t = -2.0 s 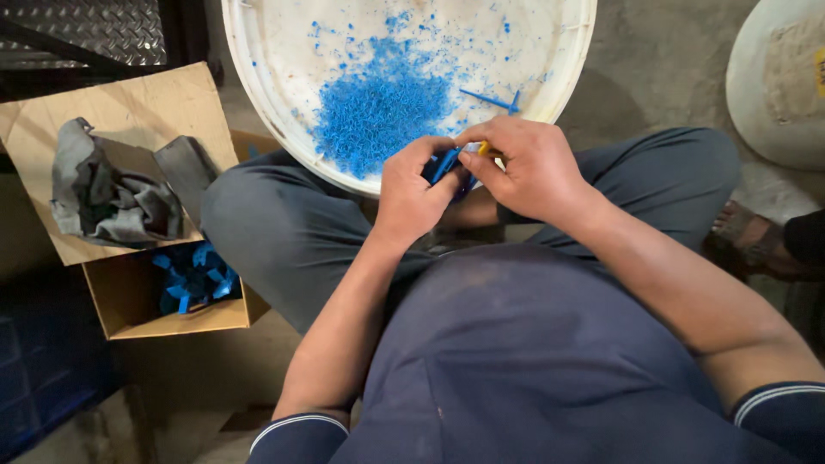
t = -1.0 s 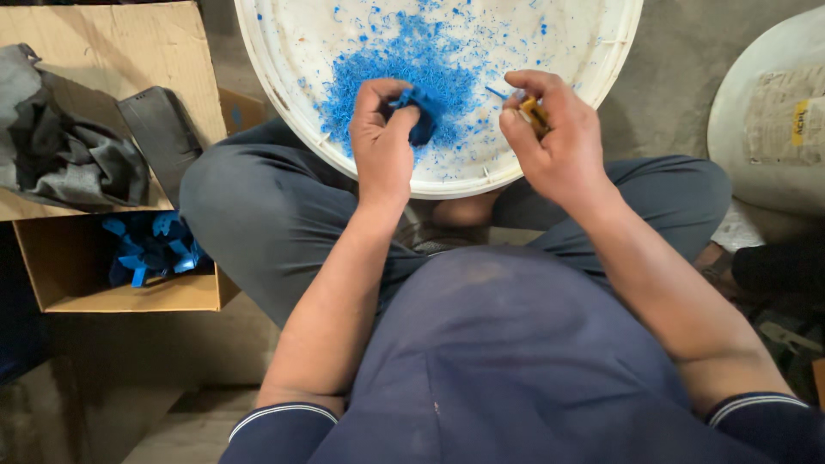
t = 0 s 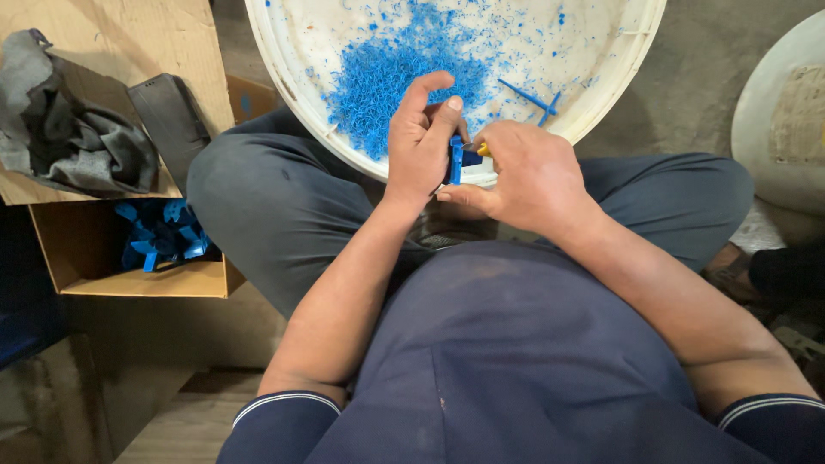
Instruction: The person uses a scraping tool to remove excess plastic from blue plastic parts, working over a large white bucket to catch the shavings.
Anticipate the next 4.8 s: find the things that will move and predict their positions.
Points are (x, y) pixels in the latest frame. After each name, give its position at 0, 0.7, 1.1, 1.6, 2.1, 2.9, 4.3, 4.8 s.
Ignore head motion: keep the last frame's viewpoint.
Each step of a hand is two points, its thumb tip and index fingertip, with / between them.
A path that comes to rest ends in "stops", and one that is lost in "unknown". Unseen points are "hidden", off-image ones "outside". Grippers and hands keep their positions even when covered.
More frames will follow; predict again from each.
blue plastic part: (460, 159) (458, 160) (460, 159) (459, 159) (460, 160) (458, 152) (463, 141) (463, 144)
yellow-handled scraping knife: (485, 150) (480, 158) (480, 159) (479, 154) (480, 159) (480, 167) (500, 125) (496, 132)
left hand: (459, 104)/(455, 82) (459, 106)/(459, 83) (460, 106)/(460, 86) (461, 105)/(462, 87) (463, 104)/(466, 89) (459, 98)/(458, 84) (448, 97)/(453, 120) (448, 98)/(452, 123)
right hand: (445, 202)/(478, 149) (443, 197)/(487, 163) (443, 198)/(484, 166) (442, 197)/(482, 155) (440, 193)/(475, 154) (442, 185)/(489, 175) (458, 179)/(500, 133) (452, 189)/(495, 137)

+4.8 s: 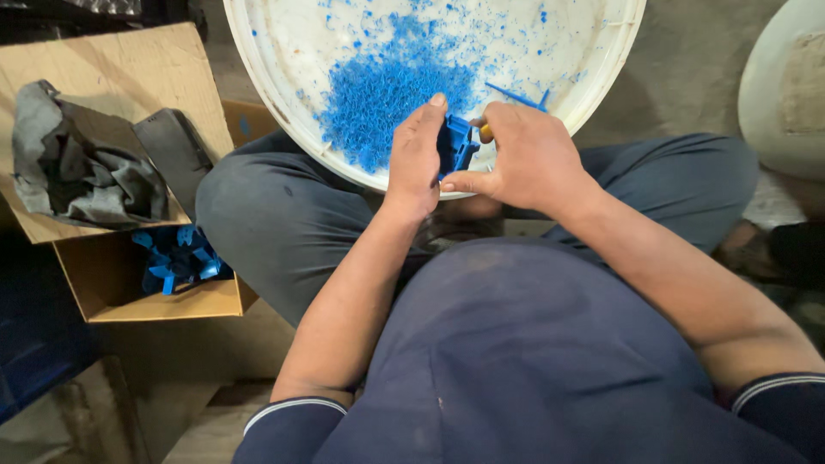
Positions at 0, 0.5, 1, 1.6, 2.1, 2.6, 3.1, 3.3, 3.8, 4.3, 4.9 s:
blue plastic part: (456, 144) (457, 144) (454, 146) (443, 126) (454, 120) (455, 121) (453, 124) (449, 136) (450, 143) stops
yellow-handled scraping knife: (486, 130) (483, 138) (478, 147) (490, 134) (485, 136) (486, 143) (489, 125) (486, 130) (480, 138) stops
left hand: (437, 101)/(443, 125) (441, 100)/(446, 131) (443, 99)/(442, 134) (425, 99)/(434, 111) (445, 130)/(443, 125) (447, 129)/(443, 125) (436, 108)/(439, 110) (431, 100)/(440, 118) (439, 98)/(439, 131) stops
right hand: (447, 191)/(487, 135) (444, 188)/(487, 144) (443, 189)/(486, 152) (456, 162)/(488, 149) (449, 155)/(493, 149) (452, 154)/(494, 153) (451, 165)/(485, 127) (451, 179)/(482, 131) (447, 188)/(486, 142) (442, 188)/(484, 142) (444, 189)/(479, 141)

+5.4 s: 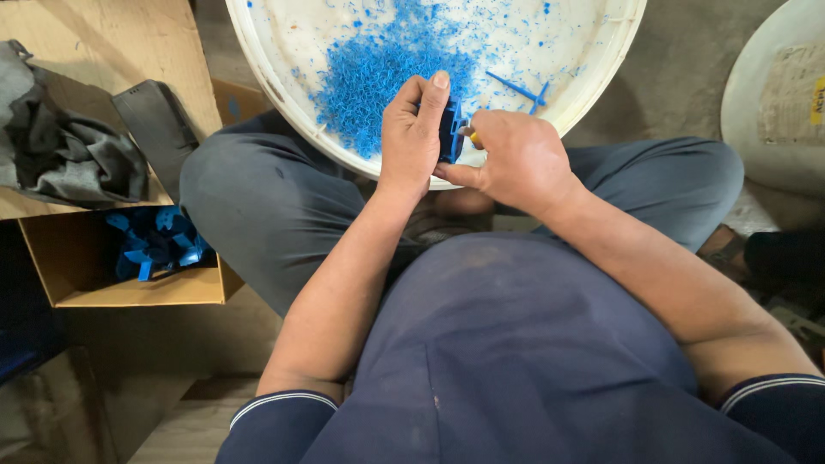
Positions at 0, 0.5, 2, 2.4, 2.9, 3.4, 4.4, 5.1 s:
yellow-handled scraping knife: (474, 137) (472, 137) (469, 143) (473, 142) (470, 142) (469, 142) (467, 142) (472, 117)
left hand: (440, 79)/(438, 115) (436, 75)/(439, 111) (415, 74)/(437, 107) (439, 84)/(438, 122) (441, 85)/(441, 125) stops
right hand: (442, 174)/(478, 140) (439, 172)/(476, 141) (467, 141)/(473, 148) (472, 140)/(470, 137) (470, 141)/(470, 138) (466, 141)/(469, 133) (465, 142)/(467, 132) (482, 113)/(471, 108)

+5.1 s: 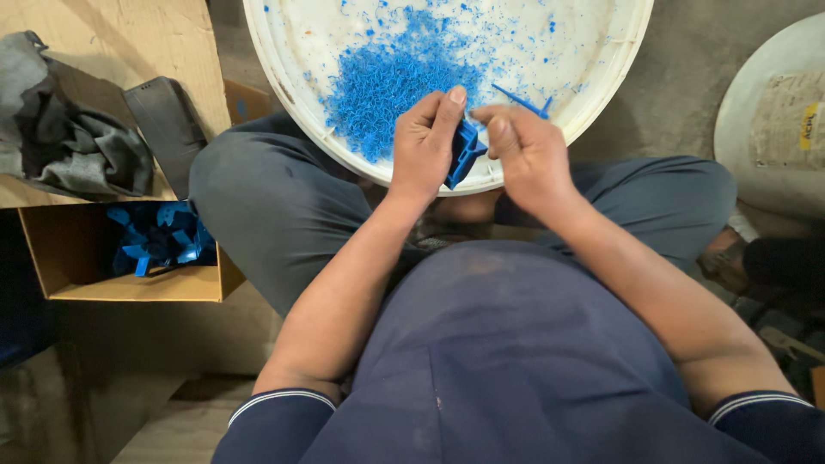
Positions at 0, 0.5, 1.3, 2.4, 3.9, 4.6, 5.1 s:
blue plastic part: (464, 151) (451, 129) (458, 138) (453, 124) (462, 140) (472, 129) (475, 134)
yellow-handled scraping knife: (480, 125) (503, 140) (486, 144) (491, 141) (481, 120) (514, 135) (506, 146)
left hand: (456, 93)/(453, 129) (432, 77)/(436, 102) (446, 83)/(446, 112) (423, 77)/(429, 100) (451, 85)/(451, 112) (459, 89)/(461, 102) (460, 76)/(461, 108)
right hand: (490, 122)/(479, 116) (477, 152)/(486, 132) (453, 172)/(483, 144) (456, 162)/(492, 157) (481, 118)/(499, 117) (470, 163)/(501, 128) (465, 174)/(505, 151)

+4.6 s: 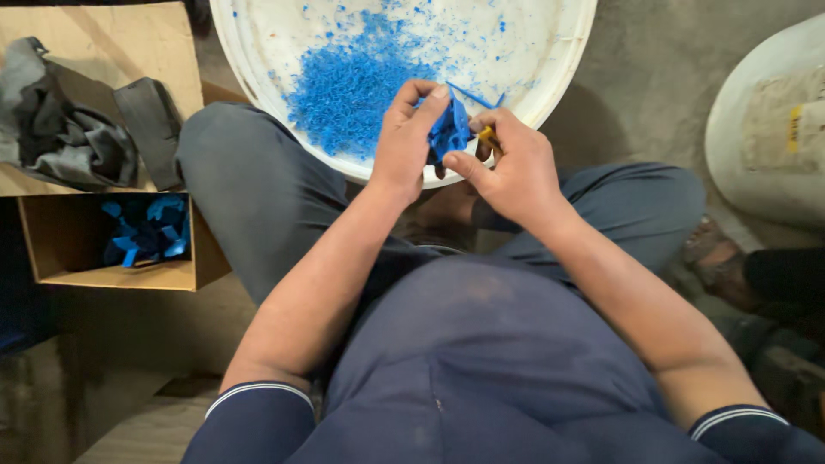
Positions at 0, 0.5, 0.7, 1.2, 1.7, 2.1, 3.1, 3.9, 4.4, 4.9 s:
blue plastic part: (449, 130) (452, 135) (454, 134) (452, 133) (451, 125) (459, 120) (452, 148) (451, 148) (449, 148) (443, 134)
yellow-handled scraping knife: (487, 135) (480, 146) (478, 152) (477, 155) (487, 155) (502, 123) (479, 137) (476, 159) (469, 169) (486, 127)
left hand: (435, 92)/(438, 104) (435, 79)/(438, 111) (443, 84)/(442, 112) (444, 91)/(447, 106) (435, 92)/(440, 93) (449, 88)/(433, 91) (452, 93)/(444, 102) (451, 97)/(439, 106) (445, 96)/(432, 101) (423, 87)/(437, 98)
right hand: (446, 161)/(476, 129) (441, 173)/(480, 151) (440, 171)/(484, 155) (440, 170)/(483, 165) (451, 171)/(482, 166) (475, 130)/(482, 138) (437, 193)/(475, 142) (434, 187)/(490, 170) (432, 183)/(484, 176) (456, 139)/(474, 140)

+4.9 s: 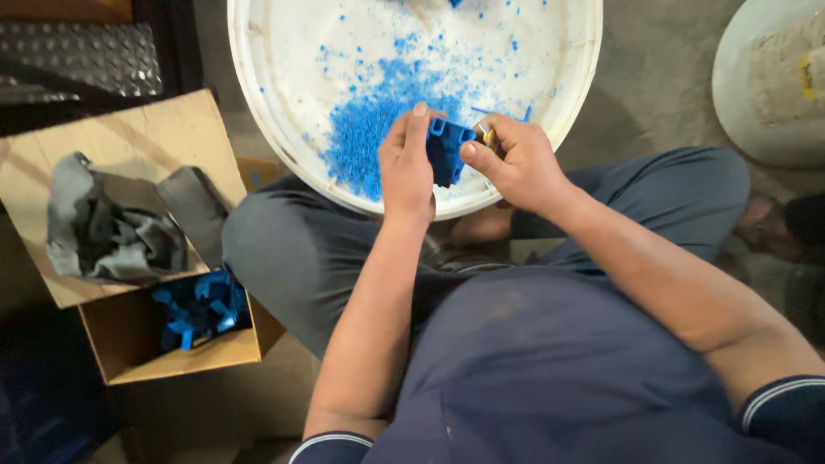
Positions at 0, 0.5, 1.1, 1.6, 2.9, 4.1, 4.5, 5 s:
yellow-handled scraping knife: (487, 135) (489, 142) (489, 142) (489, 143) (484, 157) (476, 152) (479, 143) (477, 154)
left hand: (420, 111)/(435, 119) (436, 116)/(447, 130) (439, 115)/(451, 132) (440, 114)/(452, 130) (434, 113)/(433, 149) (422, 112)/(427, 148) (441, 134)/(430, 125) (445, 141)/(434, 129)
right hand: (461, 153)/(478, 150) (453, 180)/(489, 148) (450, 177)/(494, 146) (450, 177)/(496, 149) (451, 168)/(488, 171) (447, 170)/(480, 160) (450, 170)/(483, 151) (445, 170)/(487, 168)

